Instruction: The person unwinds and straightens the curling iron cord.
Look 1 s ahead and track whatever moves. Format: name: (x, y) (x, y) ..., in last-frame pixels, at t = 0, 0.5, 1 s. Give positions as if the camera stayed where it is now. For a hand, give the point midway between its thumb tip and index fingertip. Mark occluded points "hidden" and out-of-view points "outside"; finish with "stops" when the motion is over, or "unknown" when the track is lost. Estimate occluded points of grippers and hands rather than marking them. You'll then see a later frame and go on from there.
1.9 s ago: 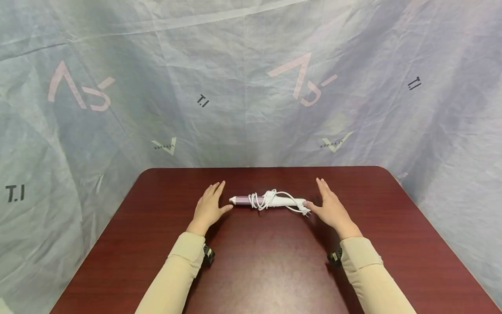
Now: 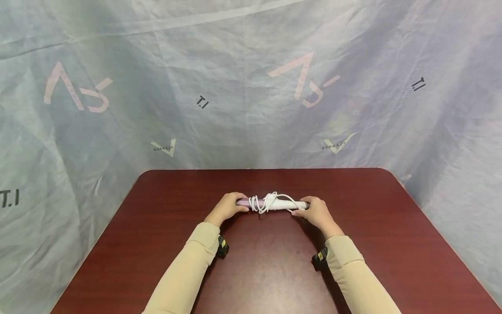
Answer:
right hand: (298, 207) (297, 203) (299, 194)

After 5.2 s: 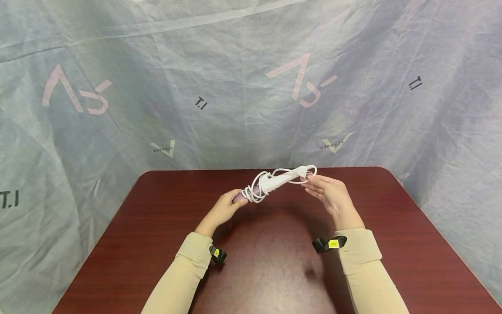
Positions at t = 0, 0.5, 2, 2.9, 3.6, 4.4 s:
right hand: (309, 176) (308, 177) (317, 173) (290, 177) (274, 193) (282, 177)

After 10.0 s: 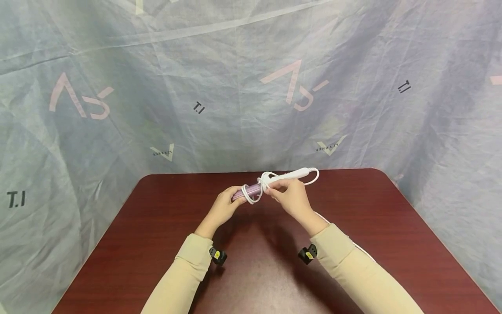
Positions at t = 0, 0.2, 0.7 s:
right hand: (268, 190) (271, 184) (281, 169)

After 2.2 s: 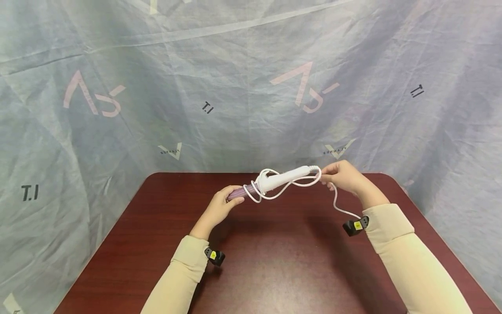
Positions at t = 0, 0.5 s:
right hand: (319, 179) (320, 197)

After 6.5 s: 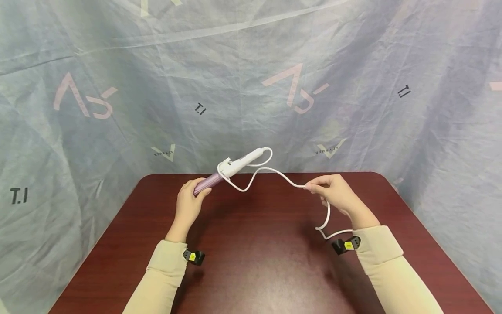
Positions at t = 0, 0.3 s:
white and purple curling iron with cord: (230, 169) (229, 189)
left hand: (209, 185) (205, 198)
right hand: (307, 187) (310, 173)

